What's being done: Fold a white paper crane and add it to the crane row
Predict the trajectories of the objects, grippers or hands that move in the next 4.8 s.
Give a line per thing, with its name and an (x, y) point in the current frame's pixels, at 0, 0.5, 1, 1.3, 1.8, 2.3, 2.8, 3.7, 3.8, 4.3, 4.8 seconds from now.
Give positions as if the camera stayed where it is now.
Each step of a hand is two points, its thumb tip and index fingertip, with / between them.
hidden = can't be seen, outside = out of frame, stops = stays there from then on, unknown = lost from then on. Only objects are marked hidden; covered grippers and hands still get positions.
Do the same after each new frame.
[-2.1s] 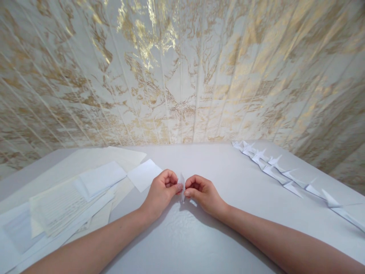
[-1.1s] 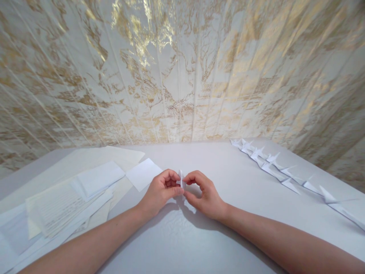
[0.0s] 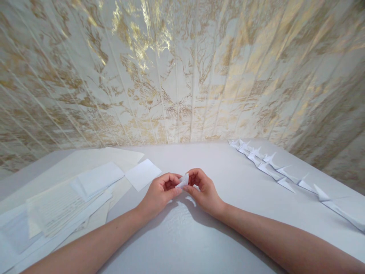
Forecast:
white folded paper crane: (183, 181) (184, 188) (183, 189) (184, 190) (183, 188) (181, 187) (181, 196) (179, 184) (180, 183) (180, 192) (177, 200)
left hand: (183, 190)/(179, 188) (174, 189)/(180, 194) (174, 189)/(180, 197) (175, 189)/(180, 196) (181, 191)/(174, 193) (177, 188)/(179, 192) (170, 189)/(180, 196) (181, 191)/(173, 188) (181, 189)/(175, 188) (183, 190)/(178, 191) (183, 187)/(172, 195)
right hand: (184, 186)/(188, 179) (192, 189)/(185, 187) (190, 192)/(185, 189) (190, 191)/(184, 187) (185, 193)/(183, 183) (185, 190)/(184, 184) (192, 189)/(185, 193) (185, 188)/(181, 178) (183, 188)/(181, 186) (182, 193)/(186, 195) (178, 198)/(185, 197)

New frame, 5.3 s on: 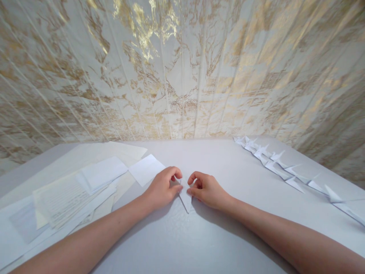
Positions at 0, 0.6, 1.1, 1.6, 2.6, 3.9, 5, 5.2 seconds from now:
left hand: (180, 187)/(183, 181) (184, 195)/(186, 195) (184, 193)/(185, 197) (184, 187)/(183, 193) (187, 187)/(183, 194) (184, 191)/(182, 191) (186, 191)/(182, 172) (186, 187)/(181, 176)
right hand: (190, 192)/(189, 187) (196, 200)/(190, 192) (193, 196)/(191, 195) (192, 189)/(194, 194) (193, 189)/(192, 192) (194, 189)/(192, 189) (188, 191)/(188, 184) (190, 191)/(188, 183)

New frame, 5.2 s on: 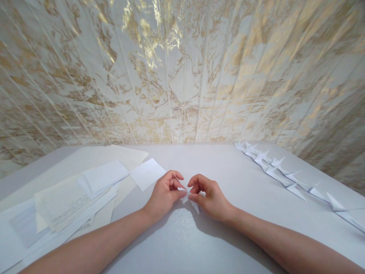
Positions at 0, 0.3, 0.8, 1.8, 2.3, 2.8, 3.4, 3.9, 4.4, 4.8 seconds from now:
white folded paper crane: (188, 194) (189, 185) (188, 190) (189, 186) (189, 189) (188, 191) (186, 184) (185, 190) (184, 201) (183, 204)
left hand: (187, 192)/(182, 180) (186, 186)/(182, 182) (185, 188)/(182, 189) (186, 191)/(188, 188) (178, 189)/(186, 195) (179, 190)/(185, 199) (187, 188)/(182, 180) (190, 190)/(185, 193) (187, 190)/(178, 198) (187, 192)/(180, 197)
right hand: (191, 197)/(189, 188) (192, 183)/(197, 182) (188, 187)/(192, 188) (191, 183)/(194, 186) (197, 194)/(191, 195) (200, 192)/(192, 196) (193, 192)/(192, 188) (190, 192)/(190, 184) (188, 198)/(194, 201) (187, 202)/(194, 205)

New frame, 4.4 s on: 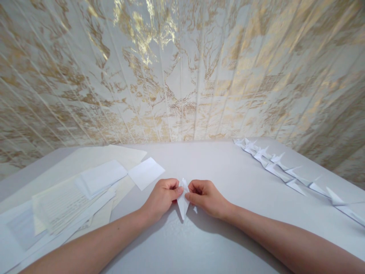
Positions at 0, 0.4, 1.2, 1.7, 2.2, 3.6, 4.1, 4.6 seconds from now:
white folded paper crane: (183, 199) (182, 202) (190, 197) (191, 196) (190, 191) (189, 193) (188, 190) (188, 186)
left hand: (186, 189)/(176, 197) (185, 190)/(179, 196) (184, 197)/(188, 203) (188, 199)/(187, 201) (188, 192)/(185, 198) (190, 192)/(184, 193) (185, 193)/(184, 189) (185, 192)/(184, 180)
right hand: (187, 196)/(193, 200) (187, 200)/(194, 203) (196, 190)/(193, 190) (200, 194)/(194, 197) (196, 193)/(195, 196) (195, 190)/(196, 191) (193, 192)/(195, 189) (187, 194)/(188, 185)

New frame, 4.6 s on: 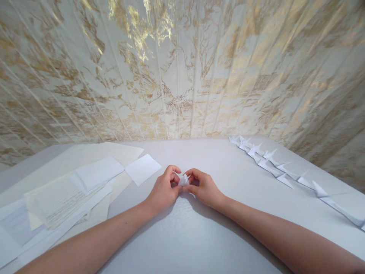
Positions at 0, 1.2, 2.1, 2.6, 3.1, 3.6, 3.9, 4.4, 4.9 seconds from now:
left hand: (181, 187)/(180, 176) (187, 194)/(180, 197) (182, 177)/(173, 179) (186, 183)/(180, 179) (181, 181)/(182, 183) (179, 181)/(178, 179) (184, 185)/(180, 184) (187, 185)/(178, 190) (189, 191)/(179, 191)
right hand: (183, 188)/(184, 180) (182, 181)/(187, 186) (185, 181)/(186, 180) (188, 179)/(189, 181) (191, 181)/(186, 180) (190, 182)/(189, 177) (186, 182)/(187, 182) (183, 183)/(184, 184) (186, 179)/(189, 190)

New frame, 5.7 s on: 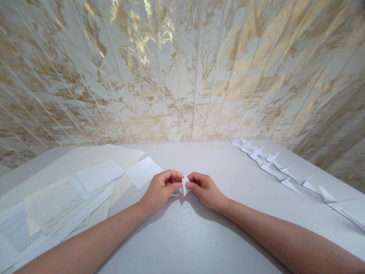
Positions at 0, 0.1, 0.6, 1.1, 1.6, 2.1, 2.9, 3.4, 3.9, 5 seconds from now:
left hand: (182, 184)/(183, 182) (182, 186)/(183, 181) (177, 186)/(181, 182) (179, 182)/(179, 186) (179, 183)/(180, 188) (179, 182)/(178, 187) (179, 183)/(181, 185) (181, 184)/(177, 190) (180, 181)/(177, 188) (189, 187)/(180, 191)
right hand: (185, 184)/(186, 188) (184, 184)/(186, 188) (182, 185)/(186, 189) (183, 188)/(186, 189) (182, 189)/(186, 190) (182, 188)/(185, 189) (179, 190)/(185, 189) (179, 192)/(185, 193) (179, 190)/(186, 193) (184, 184)/(188, 187)

